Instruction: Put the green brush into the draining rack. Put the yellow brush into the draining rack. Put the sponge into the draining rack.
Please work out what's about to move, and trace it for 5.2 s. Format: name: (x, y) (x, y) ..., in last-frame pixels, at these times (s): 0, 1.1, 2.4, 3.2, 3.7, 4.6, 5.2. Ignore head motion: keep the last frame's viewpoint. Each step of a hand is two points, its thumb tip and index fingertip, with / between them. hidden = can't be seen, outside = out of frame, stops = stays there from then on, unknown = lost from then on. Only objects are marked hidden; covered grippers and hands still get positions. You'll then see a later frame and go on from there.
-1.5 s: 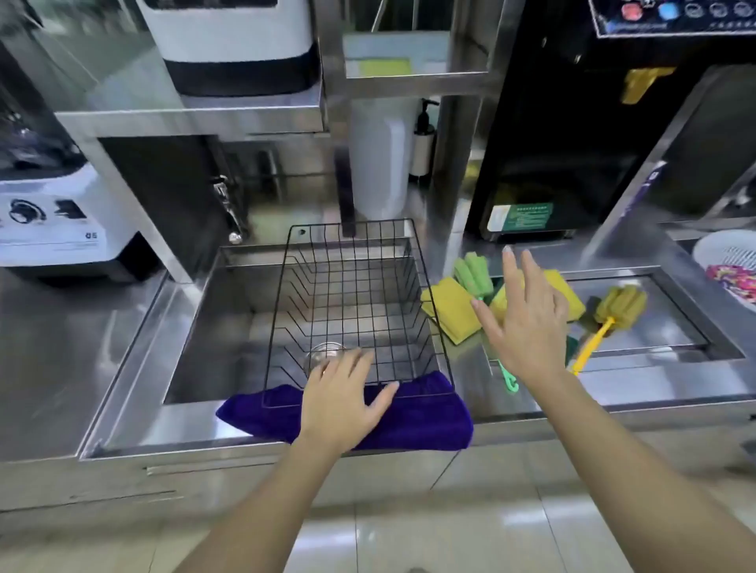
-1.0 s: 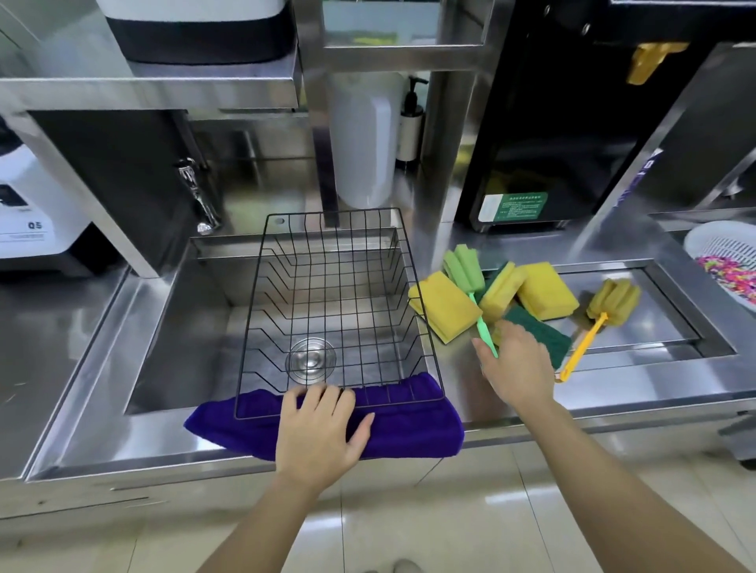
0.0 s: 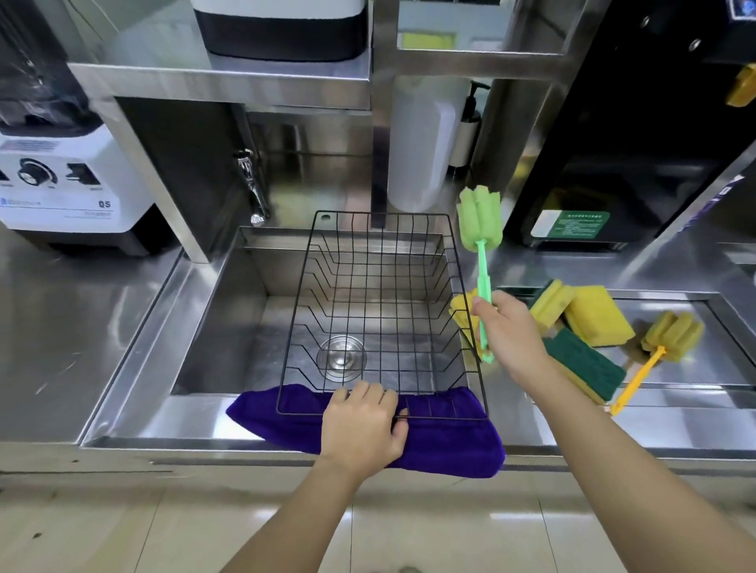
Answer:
green sponge brush: (482, 262) (416, 289) (424, 293) stops
yellow sponge brush: (653, 359) (653, 359) (669, 335) (397, 285) (396, 292) (384, 300) (384, 300)
yellow and green sponge: (464, 315) (464, 315) (464, 315) (464, 315) (464, 315) (464, 315) (489, 333)
right hand: (473, 296)/(472, 316) (420, 313)/(422, 312) (636, 363)/(639, 360) (398, 340)/(408, 328) (395, 333)/(398, 333) (459, 280)/(455, 279) (473, 336)/(494, 332)

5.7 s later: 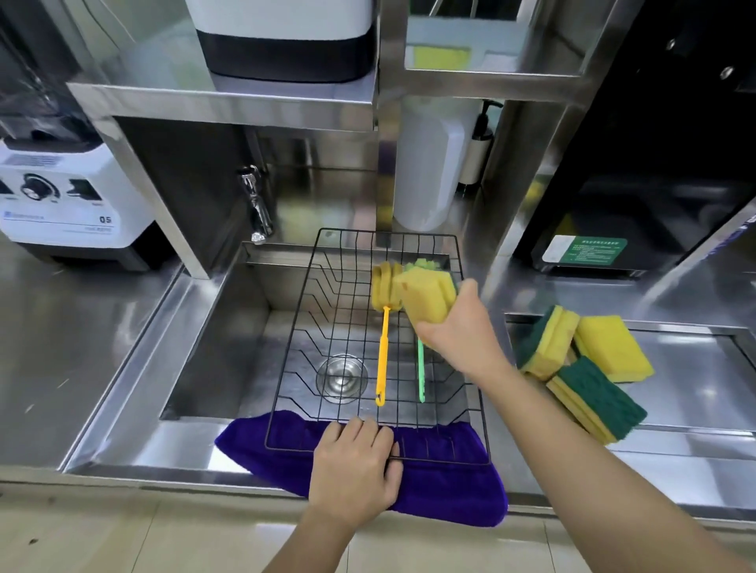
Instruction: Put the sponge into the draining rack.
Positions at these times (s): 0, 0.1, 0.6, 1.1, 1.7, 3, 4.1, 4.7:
yellow and green sponge: (426, 295) (405, 306) (336, 353) (333, 288) (344, 285) (355, 280) stops
yellow and green sponge: (595, 401) (595, 401) (595, 401) (595, 401) (595, 401) (595, 401) (534, 285) (347, 315)
right hand: (413, 322)/(445, 298) (397, 332)/(424, 310) (325, 366)/(347, 324) (339, 313)/(341, 265) (364, 291)/(352, 271) (546, 286)/(544, 283) (516, 285)/(557, 265) (347, 328)/(350, 299)

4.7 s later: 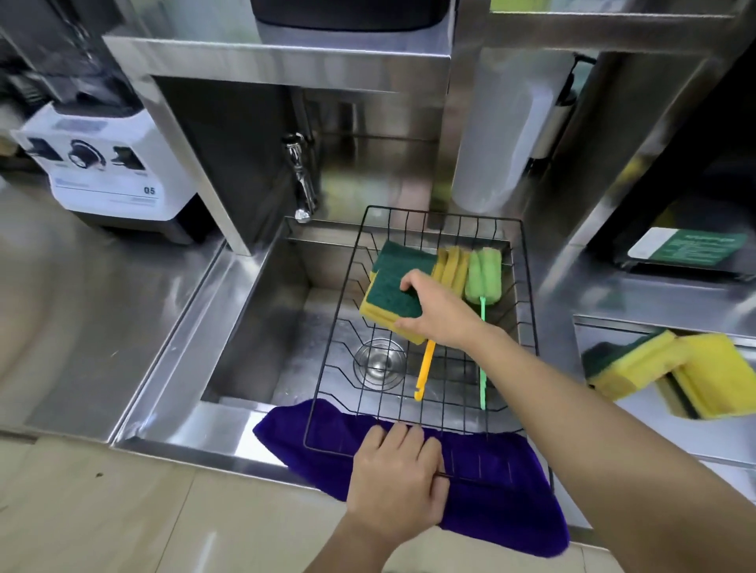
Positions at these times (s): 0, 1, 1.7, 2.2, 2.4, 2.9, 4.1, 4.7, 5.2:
yellow and green sponge: (632, 363) (632, 363) (644, 381) (637, 338) (575, 290) (387, 345) (378, 357) (379, 343) (392, 346)
right hand: (393, 321)/(399, 289) (445, 297)/(447, 265) (617, 369)/(686, 356) (641, 313)/(687, 304) (584, 268)/(621, 246) (400, 330)/(408, 295) (397, 367)/(384, 337) (390, 370)/(394, 339) (395, 353)/(408, 306)

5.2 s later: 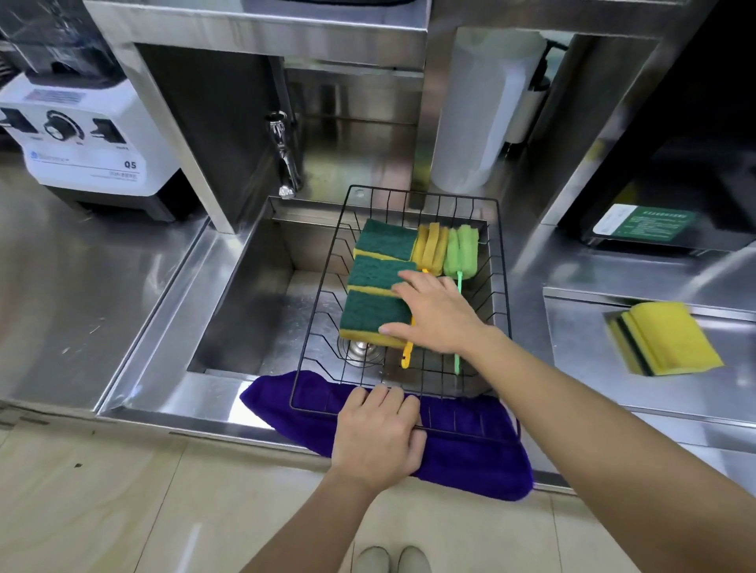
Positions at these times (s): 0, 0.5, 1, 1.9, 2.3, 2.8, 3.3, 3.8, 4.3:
yellow and green sponge: (670, 338) (670, 338) (645, 323) (527, 311) (521, 312) (468, 251) (367, 358) stops
right hand: (380, 323)/(392, 280) (606, 313)/(658, 285) (637, 347)/(686, 338) (525, 317)/(552, 278) (517, 332)/(539, 281) (466, 281)/(491, 226) (387, 380)/(359, 338) (374, 373)/(351, 353) (378, 372)/(354, 353)

